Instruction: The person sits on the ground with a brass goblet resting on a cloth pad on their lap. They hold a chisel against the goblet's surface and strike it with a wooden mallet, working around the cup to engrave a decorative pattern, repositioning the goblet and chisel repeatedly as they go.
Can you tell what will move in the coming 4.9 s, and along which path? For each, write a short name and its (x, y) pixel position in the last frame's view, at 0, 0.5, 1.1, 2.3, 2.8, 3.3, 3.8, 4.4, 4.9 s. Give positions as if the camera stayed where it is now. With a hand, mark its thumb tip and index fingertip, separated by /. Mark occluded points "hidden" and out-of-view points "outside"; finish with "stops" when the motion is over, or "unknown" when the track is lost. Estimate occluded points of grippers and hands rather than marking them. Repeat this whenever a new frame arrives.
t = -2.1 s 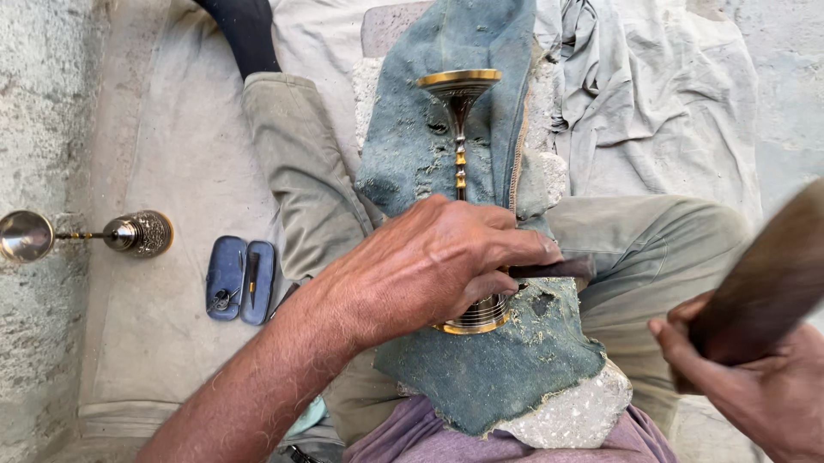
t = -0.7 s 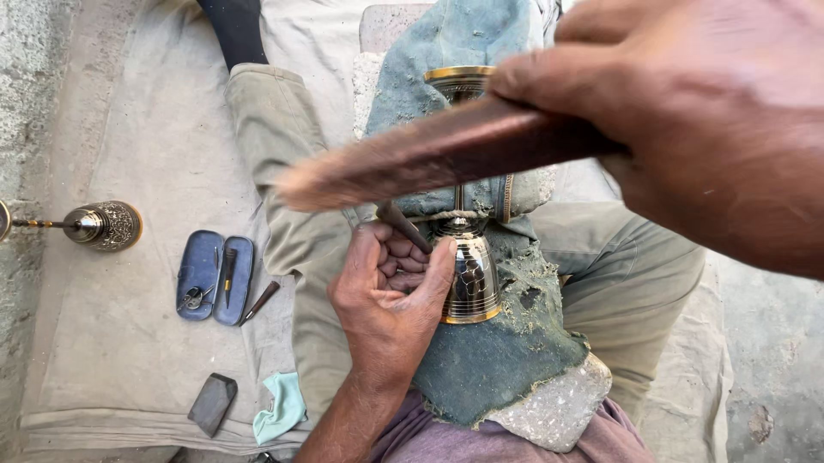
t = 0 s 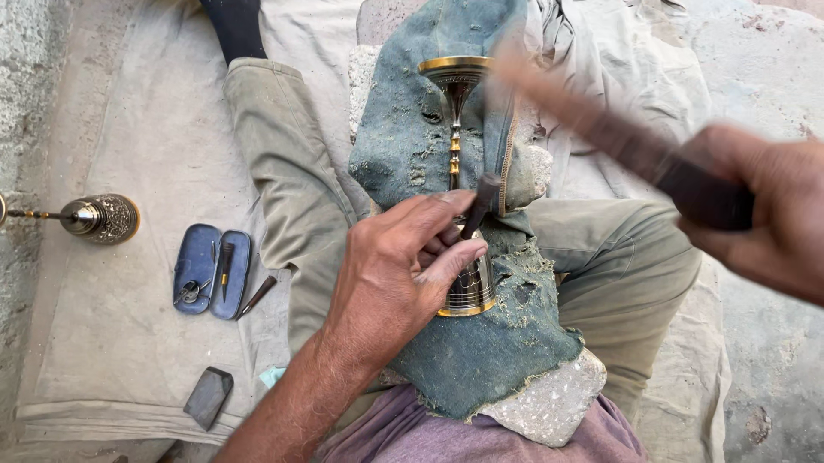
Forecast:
wooden mallet stick: (624, 141) (643, 265) (722, 151) (325, 68) (473, 133) (654, 146) (749, 253) (723, 278) (685, 341)
dark steel chisel: (479, 208) (531, 261) (409, 209) (399, 240) (441, 225) (485, 217) (538, 269) (544, 274) (549, 300)
left hand: (482, 253)/(471, 195) (500, 288)/(536, 244) (444, 234)/(428, 212) (444, 247)/(418, 250) (471, 250)/(441, 216) (487, 260)/(477, 207) (512, 295)/(542, 258) (516, 304)/(555, 259) (506, 298)/(537, 295)
right hand: (670, 217)/(677, 186) (659, 281)/(665, 265) (642, 257)/(676, 204) (579, 116)/(513, 12) (668, 138)/(608, 95) (672, 227)/(676, 194) (648, 277)/(667, 264) (629, 308)/(650, 297) (617, 310)/(634, 307)

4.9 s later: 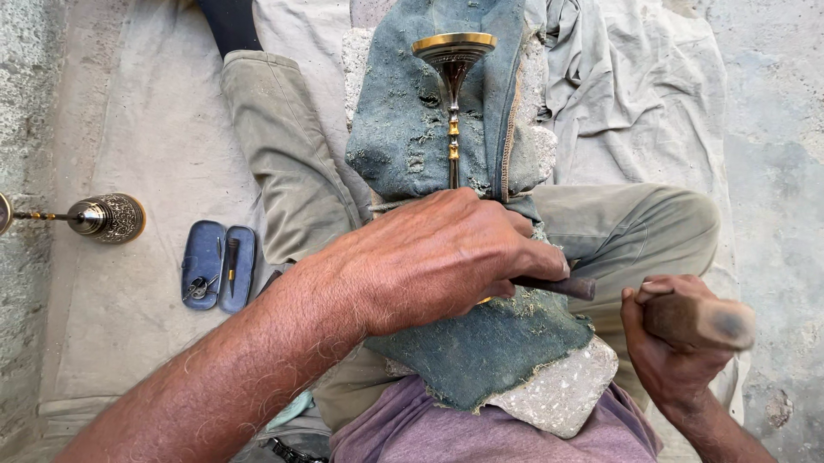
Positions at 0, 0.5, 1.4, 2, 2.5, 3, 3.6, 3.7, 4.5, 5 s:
wooden mallet stick: (698, 322) (736, 291) (600, 149) (705, 292) (661, 293) (701, 210) (518, 158) (487, 145) (608, 121) (683, 243)
dark steel chisel: (554, 283) (492, 230) (473, 229) (526, 242) (542, 269) (507, 240) (398, 252) (398, 248) (467, 230) (522, 232)
left hand: (510, 282)/(541, 278) (492, 261)/(502, 214) (481, 268)/(467, 219) (512, 275)/(533, 219) (509, 293)/(555, 257) (490, 272)/(500, 225) (441, 257)/(413, 255) (441, 257)/(410, 253) (479, 265)/(461, 221) (519, 266)/(524, 215)
right hand: (626, 292)/(644, 288) (635, 288)/(654, 281) (656, 206)/(645, 167) (641, 291)/(665, 279) (596, 315)/(612, 304) (624, 274)/(642, 251) (657, 181)/(643, 127) (646, 156)/(622, 94) (641, 222)/(636, 187) (604, 306)/(615, 289)

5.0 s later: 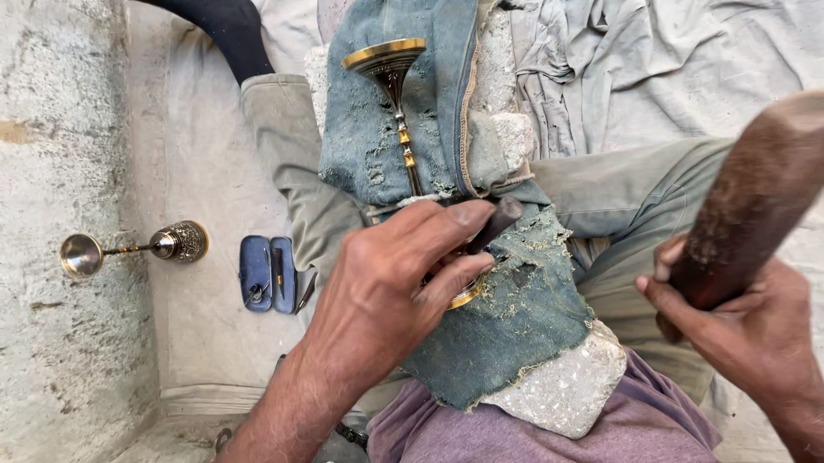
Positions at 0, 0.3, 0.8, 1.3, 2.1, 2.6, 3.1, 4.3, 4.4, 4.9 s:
wooden mallet stick: (747, 199) (644, 250) (724, 252) (597, 223) (679, 102) (434, 201) (456, 178) (684, 223) (671, 231) (651, 256)
dark steel chisel: (492, 226) (513, 223) (526, 245) (506, 240) (405, 241) (381, 265) (411, 239) (511, 218) (512, 226) (522, 239)
left hand: (493, 262)/(491, 207) (492, 264)/(512, 211) (494, 274)/(524, 234) (490, 273)/(509, 223) (440, 254)/(414, 230) (427, 263)/(395, 258) (452, 256)/(421, 240) (496, 263)/(500, 211) (501, 258)/(517, 203) (495, 272)/(526, 223)
right hand: (648, 283)/(662, 263) (614, 315)/(626, 289) (631, 300)/(644, 267) (631, 261)/(649, 231) (658, 212)/(658, 156) (626, 191)/(570, 122) (635, 184)/(585, 128) (622, 292)/(637, 248) (628, 304)/(646, 255) (612, 321)/(629, 276)

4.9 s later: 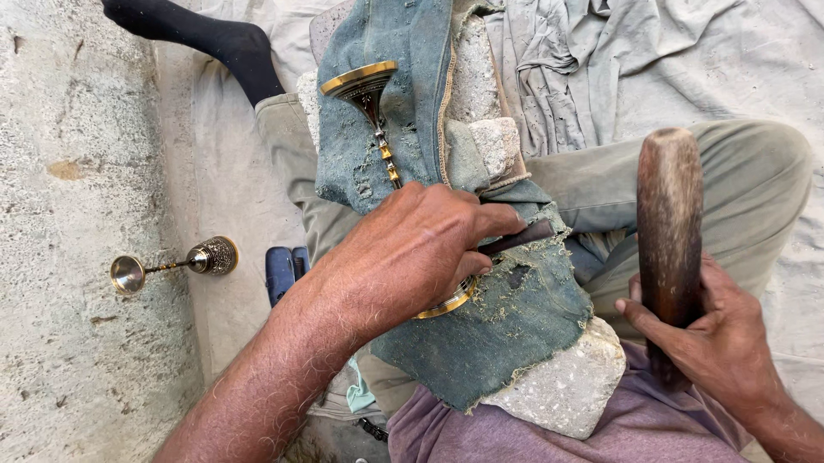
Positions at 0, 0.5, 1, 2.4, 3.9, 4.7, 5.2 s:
wooden mallet stick: (669, 244) (673, 149) (694, 88) (530, 90) (652, 254) (685, 204) (601, 143)
dark steel chisel: (515, 239) (484, 221) (439, 221) (419, 228) (522, 236) (506, 216) (450, 194)
left hand: (490, 273)/(518, 223) (478, 259)/(480, 209) (451, 247)/(431, 205) (448, 244)/(419, 229) (488, 267)/(536, 218) (485, 259)/(508, 207) (455, 235)/(441, 180)
right hand: (631, 314)/(648, 267) (643, 256)/(657, 181) (639, 195)/(637, 119) (632, 187)/(574, 111) (621, 315)/(639, 276) (638, 288)/(657, 230) (657, 174)/(636, 116)

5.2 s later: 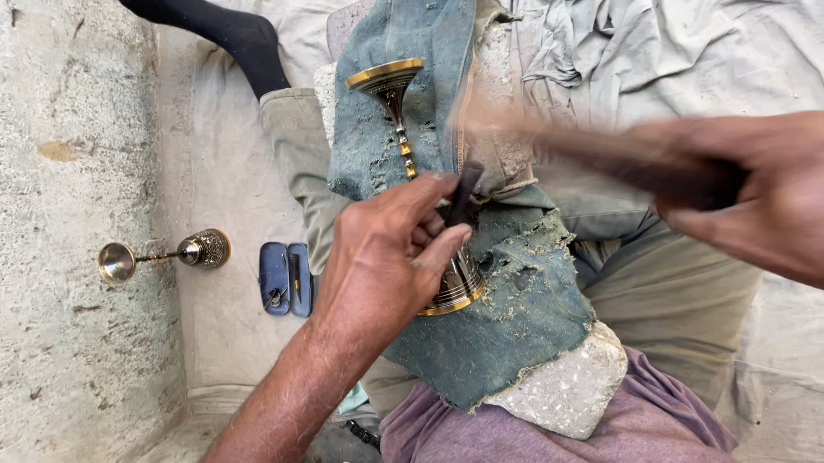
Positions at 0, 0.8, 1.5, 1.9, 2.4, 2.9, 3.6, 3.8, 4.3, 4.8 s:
wooden mallet stick: (605, 154) (446, 159) (702, 85) (658, 239) (679, 246) (714, 165) (766, 231) (729, 246) (796, 126) (725, 246)
dark steel chisel: (462, 195) (399, 232) (427, 217) (514, 219) (511, 233) (486, 205) (526, 251) (499, 216) (469, 203) (350, 221)
left hand: (465, 236)/(454, 182) (436, 241)/(406, 238) (451, 244)/(429, 202) (496, 261)/(513, 205) (489, 270)/(510, 222) (480, 248)/(484, 184) (488, 282)/(522, 240) (489, 254)/(507, 205) (470, 243)/(465, 181) (374, 234)/(355, 208)
right hand: (658, 187)/(640, 131) (615, 167)/(529, 85) (655, 171)/(684, 68) (634, 328)/(657, 283) (653, 312)/(677, 245) (668, 262)/(703, 180) (660, 298)/(696, 243) (643, 303)/(675, 258) (670, 217)/(723, 126) (689, 277)/(706, 249)

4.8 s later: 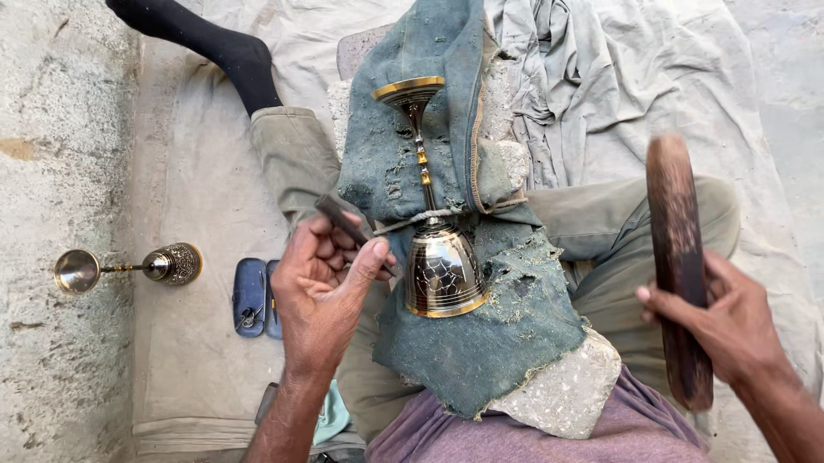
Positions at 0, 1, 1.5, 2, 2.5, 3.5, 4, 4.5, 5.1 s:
wooden mallet stick: (678, 270) (698, 291) (589, 319) (572, 326) (567, 322) (644, 302) (621, 293) (621, 293) hidden
dark steel chisel: (354, 231) (356, 218) (363, 219) (267, 175) (446, 272) (400, 302) (373, 304) (349, 313) (350, 229)
thin grey rope: (433, 215) (434, 188) (441, 186) (398, 184) (531, 255) (493, 256) (467, 264) (441, 280) (424, 279)
left hand: (378, 245)/(359, 219) (375, 199)/(370, 192) (372, 196)/(382, 196) (284, 154)/(285, 157) (479, 274)/(468, 247) (432, 289)/(427, 276) (410, 288)/(399, 277) (379, 286)/(375, 271) (381, 209)/(396, 207)
right hand: (651, 298)/(662, 273) (651, 338)/(692, 309) (607, 356)/(624, 325) (599, 354)/(605, 337) (596, 349)/(602, 348) (616, 268)/(615, 262) (609, 256)/(613, 235) (500, 263)/(485, 249) (443, 243)/(426, 227)

